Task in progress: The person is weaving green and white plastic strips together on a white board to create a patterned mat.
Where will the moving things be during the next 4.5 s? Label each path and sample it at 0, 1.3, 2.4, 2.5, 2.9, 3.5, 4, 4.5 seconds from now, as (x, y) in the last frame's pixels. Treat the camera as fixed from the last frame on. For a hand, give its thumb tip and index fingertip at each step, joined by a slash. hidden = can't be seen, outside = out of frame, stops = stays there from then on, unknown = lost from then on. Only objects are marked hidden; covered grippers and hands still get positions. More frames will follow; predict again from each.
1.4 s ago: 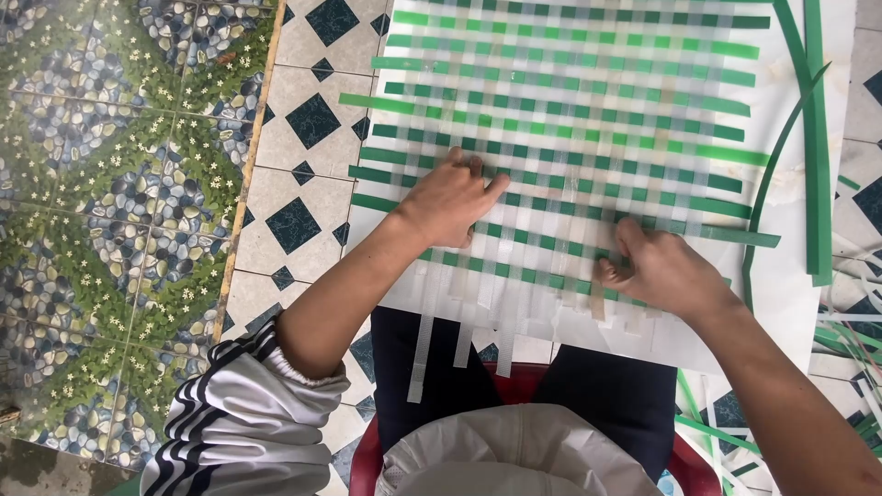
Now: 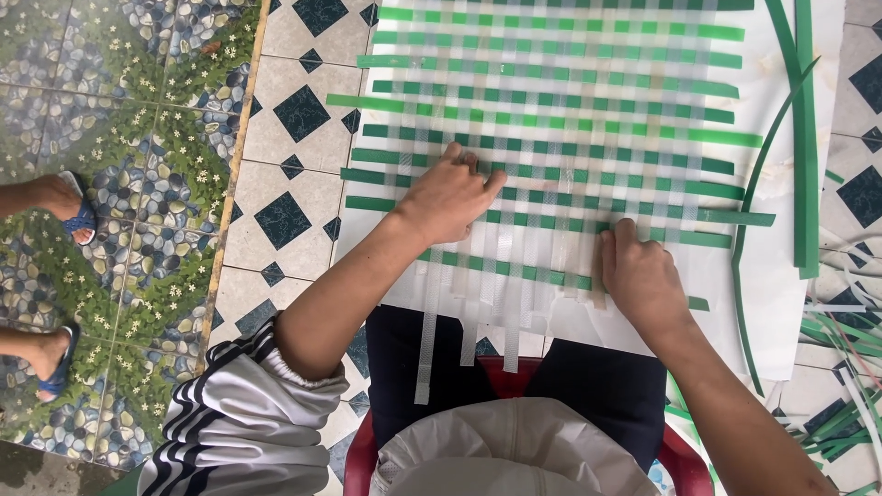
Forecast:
green plastic strip: (549, 274) (540, 272) (546, 245) (549, 251) (549, 251) (547, 252) (538, 249) (538, 249)
left hand: (463, 221)/(496, 177) (475, 279)/(496, 180) (480, 247)/(490, 181) (480, 250)/(488, 179) (477, 256)/(490, 174) (477, 258)/(490, 172) (476, 256)/(495, 175) (476, 248)/(493, 179)
right hand: (612, 238)/(620, 249) (586, 293)/(590, 218) (593, 255)/(587, 216) (616, 248)/(604, 204) (678, 269)/(693, 209) (647, 286)/(628, 216) (644, 272)/(624, 211) (647, 260)/(623, 207)

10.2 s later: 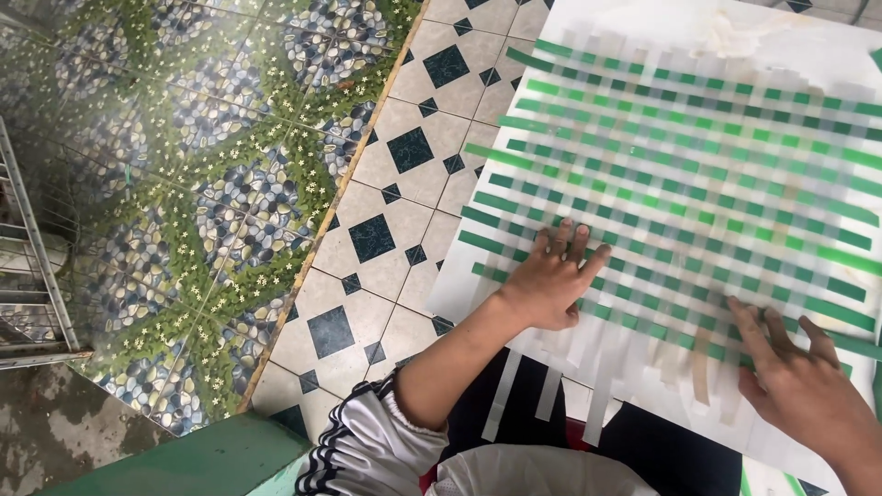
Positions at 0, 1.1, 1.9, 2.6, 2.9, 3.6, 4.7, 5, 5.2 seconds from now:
green plastic strip: (637, 324) (637, 324) (645, 350) (645, 350) (637, 360) (633, 411) (678, 397) (641, 329) (640, 316)
left hand: (573, 316)/(604, 249) (581, 313)/(603, 251) (466, 309)/(469, 276) (468, 307)/(470, 281) (466, 315)/(469, 292) (465, 342)/(448, 315) (450, 317)/(436, 310) (462, 264)/(462, 252) (461, 259)/(458, 250)
right hand: (754, 371)/(736, 303) (758, 377)/(754, 318) (846, 458)/(865, 442) (843, 473)/(854, 445) (836, 485)/(859, 461) outside outside (824, 399)/(835, 404) (859, 409)/(835, 401)

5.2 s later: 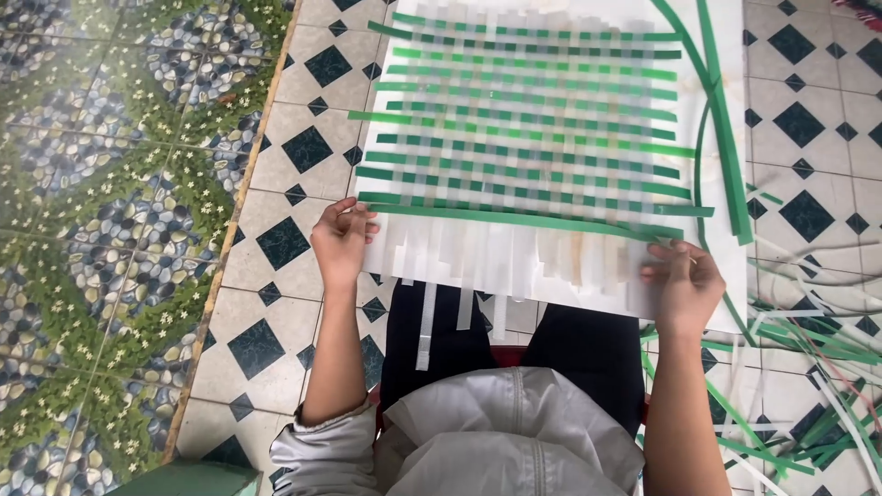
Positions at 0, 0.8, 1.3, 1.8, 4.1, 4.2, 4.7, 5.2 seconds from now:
green plastic strip: (521, 219) (520, 236) (502, 184) (519, 122) hidden hidden hidden hidden
left hand: (360, 205)/(357, 201) (380, 226)/(391, 221) (330, 220)/(340, 212) (380, 229)/(389, 219) (593, 437)/(586, 439) (595, 438)/(586, 442) (596, 426)/(588, 438) (589, 422)/(581, 432)
right hand: (683, 246)/(668, 248) (669, 258)/(658, 258) (722, 277)/(666, 260) (724, 296)/(665, 260) (716, 384)/(725, 377) (711, 381)/(715, 374) (684, 432)/(677, 417) (840, 375)/(869, 377)

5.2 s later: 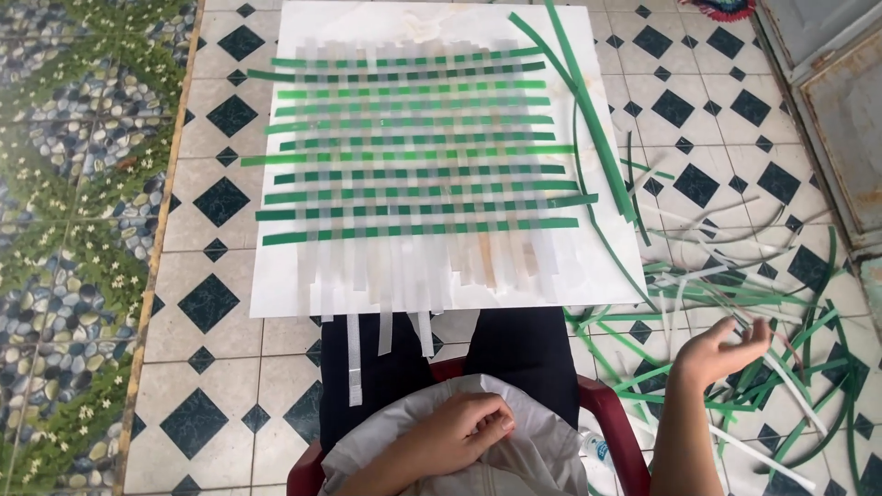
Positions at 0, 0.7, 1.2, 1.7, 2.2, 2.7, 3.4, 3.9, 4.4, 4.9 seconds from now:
curved green plastic strip: (588, 110) (588, 110) (580, 99) (451, 118) (389, 241) (402, 260) stops
long straight green plastic strip: (587, 96) (587, 96) (587, 96) (587, 96) (587, 96) (587, 96) (587, 96) (591, 104) (455, 151) (416, 263)
right hand: (727, 323)/(749, 319) (646, 213)/(645, 209) (614, 178)/(620, 185) (582, 221)/(586, 213) (520, 256)/(509, 244) (523, 254)/(509, 239) (502, 258)/(495, 236) (625, 189)/(634, 190) (594, 201)/(591, 200) (551, 263)/(541, 254)

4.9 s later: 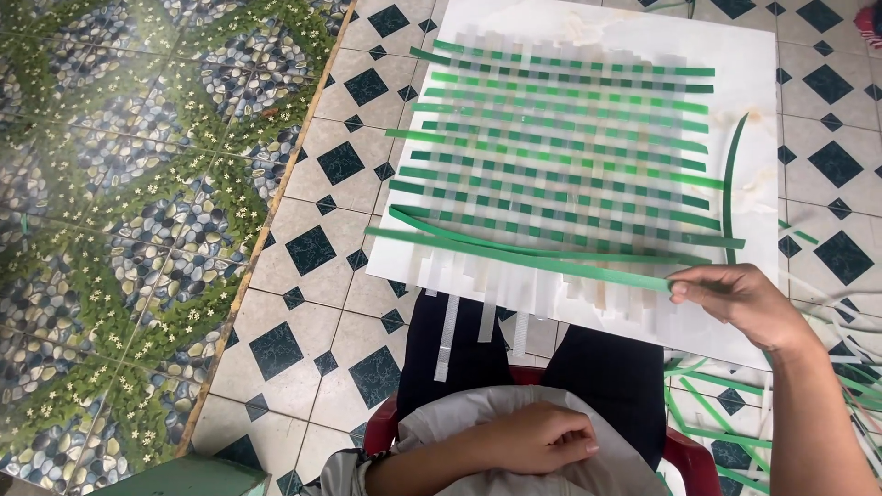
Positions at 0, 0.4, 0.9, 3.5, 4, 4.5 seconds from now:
left hand: (594, 451)/(590, 455) (595, 452)/(592, 455) (597, 413)/(600, 414) unknown
right hand: (677, 296)/(665, 284) (708, 287)/(708, 293) (672, 263)/(668, 236) unknown

